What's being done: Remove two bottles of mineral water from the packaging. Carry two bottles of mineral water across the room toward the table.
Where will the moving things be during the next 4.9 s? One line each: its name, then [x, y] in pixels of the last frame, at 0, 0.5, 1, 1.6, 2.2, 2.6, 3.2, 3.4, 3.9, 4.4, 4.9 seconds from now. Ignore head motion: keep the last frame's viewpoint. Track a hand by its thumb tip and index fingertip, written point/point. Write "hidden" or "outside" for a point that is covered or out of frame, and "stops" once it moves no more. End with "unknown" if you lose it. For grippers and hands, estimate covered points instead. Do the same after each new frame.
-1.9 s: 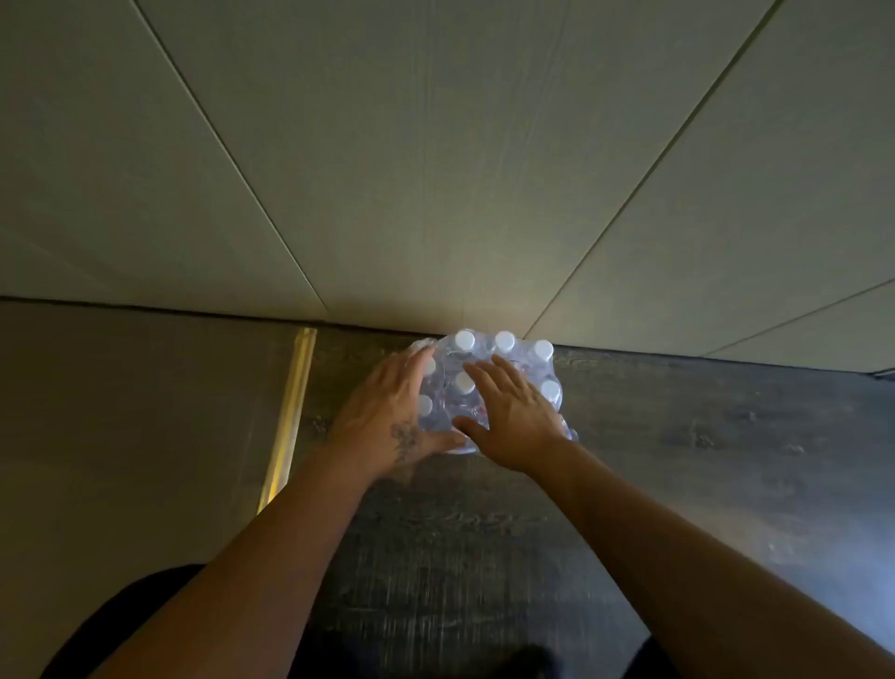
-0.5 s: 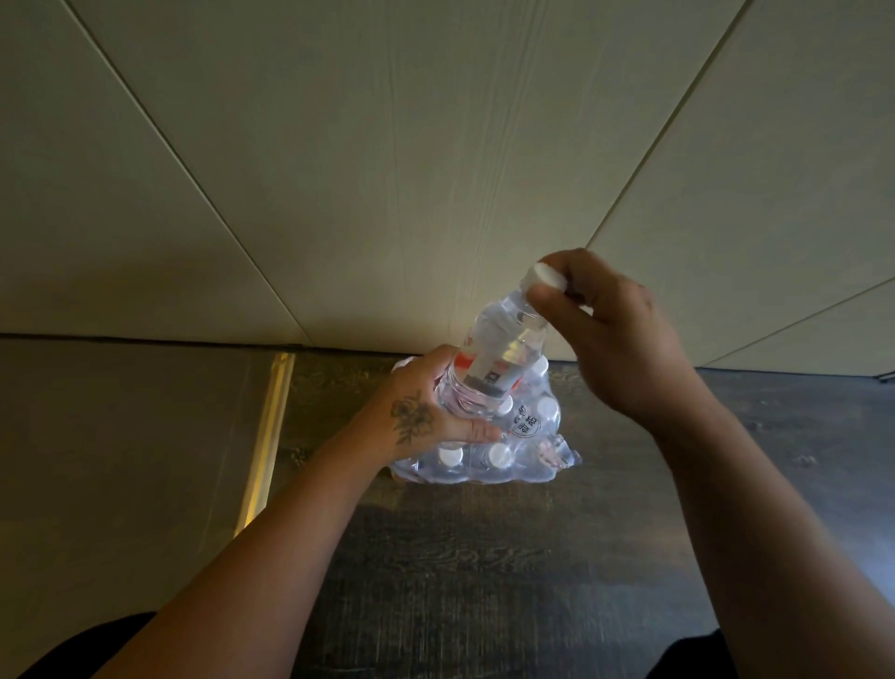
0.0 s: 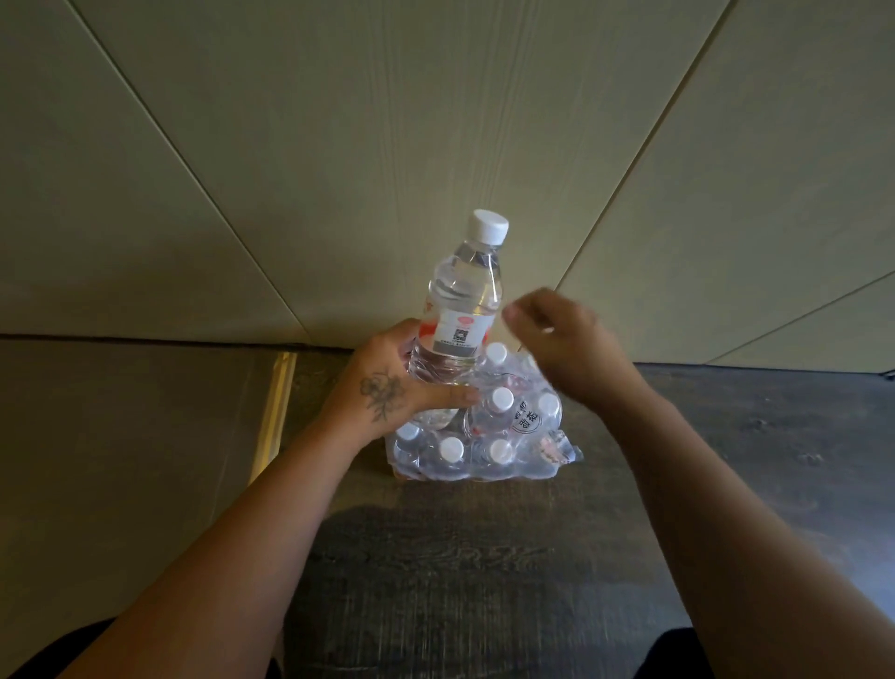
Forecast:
clear water bottle with red and white label: [459, 322] [455, 319] [456, 314] [438, 307] [456, 291] [476, 293] [477, 297] [474, 287] [445, 262] [438, 277] [459, 48]
clear water bottle with red and white label: [496, 414] [487, 413] [491, 408] [507, 328] [516, 313] [528, 310] [526, 315] [525, 316] [530, 307] [552, 287] outside
left hand: [482, 397]/[457, 339] [485, 390]/[452, 327] [488, 380]/[451, 318] [471, 379]/[443, 318] [492, 366]/[460, 296] [507, 373]/[475, 305] [511, 373]/[473, 305] [511, 365]/[475, 291] [483, 338]/[459, 293] [474, 347]/[448, 303] unknown
right hand: [503, 304]/[509, 320] [494, 412]/[488, 382] [493, 392]/[493, 367] [524, 275]/[522, 247] [534, 264]/[532, 222] [520, 281]/[524, 267] [479, 340]/[486, 318] [480, 348]/[498, 315] [508, 353]/[509, 334] [541, 332]/[514, 334] outside/[657, 254]

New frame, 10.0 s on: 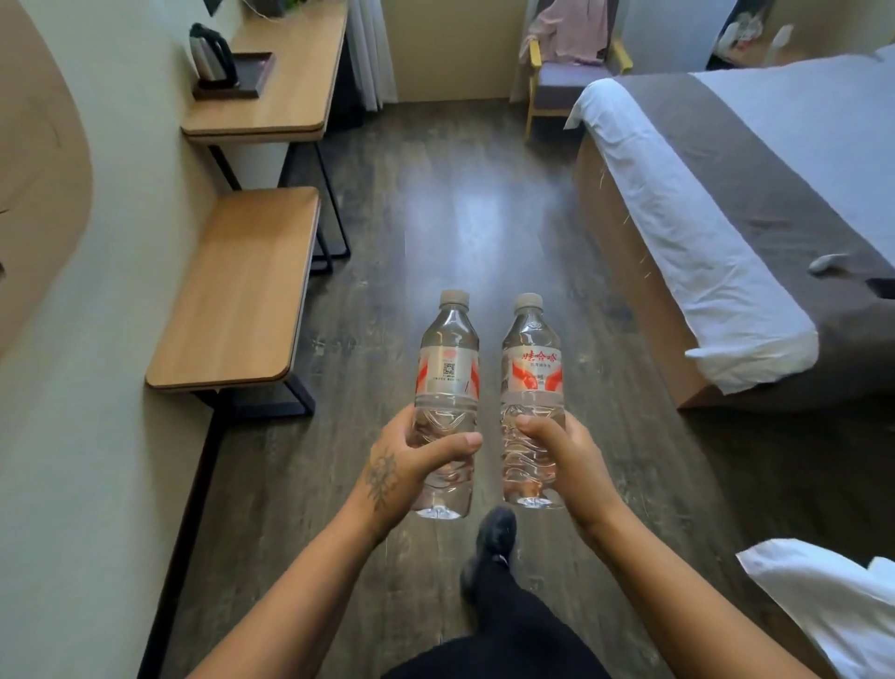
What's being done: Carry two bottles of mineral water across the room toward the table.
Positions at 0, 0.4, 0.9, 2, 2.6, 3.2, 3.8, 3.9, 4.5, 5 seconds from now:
clear water bottle with red and white label: [447, 402] [460, 237] [448, 150] [407, 21] outside outside outside outside outside outside
clear water bottle with red and white label: [531, 398] [522, 246] [497, 160] [445, 34] outside outside outside outside outside outside
left hand: [479, 439]/[462, 408] [489, 252]/[467, 257] [469, 157]/[457, 168] [419, 16]/[415, 36] outside/[407, 4] outside outside outside outside outside
right hand: [517, 419]/[512, 410] [515, 250]/[507, 262] [491, 161]/[487, 178] [439, 30]/[439, 52] outside/[428, 14] outside outside outside outside outside

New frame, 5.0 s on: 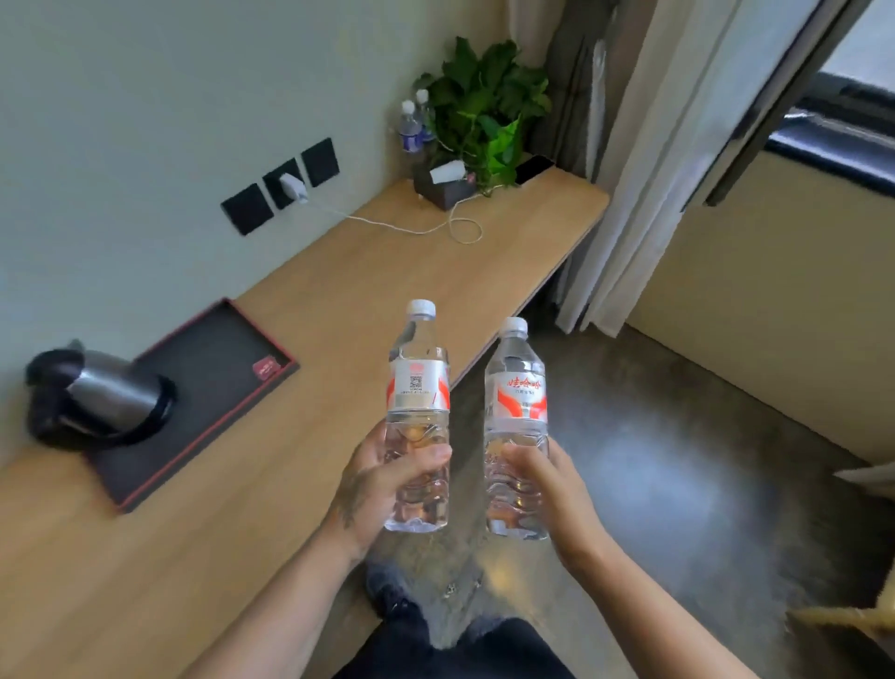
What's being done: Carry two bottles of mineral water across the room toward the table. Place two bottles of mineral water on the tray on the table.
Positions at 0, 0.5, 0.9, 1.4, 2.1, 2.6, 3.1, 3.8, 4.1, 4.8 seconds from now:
clear water bottle with red and white label: [418, 413] [147, 434] [70, 435] [127, 359] [125, 338] [75, 262] [159, 295] [177, 313] [174, 312] [156, 302]
clear water bottle with red and white label: [516, 424] [271, 402] [189, 388] [207, 323] [204, 304] [143, 230] [198, 272] [211, 290] [206, 290] [184, 284]
left hand: [445, 453]/[439, 427] [176, 456]/[192, 448] [99, 446]/[123, 447] [157, 356]/[163, 366] [161, 338]/[158, 346] [134, 285]/[103, 273] [196, 315]/[169, 306] [210, 329]/[181, 318] [203, 325]/[164, 314] [137, 289]/[142, 271]
right hand: [506, 457]/[496, 443] [259, 429]/[273, 426] [176, 413]/[200, 421] [209, 337]/[211, 348] [202, 316]/[212, 330] [150, 267]/[156, 257] [207, 308]/[200, 287] [222, 322]/[214, 300] [210, 315]/[202, 285] [183, 269]/[170, 258]

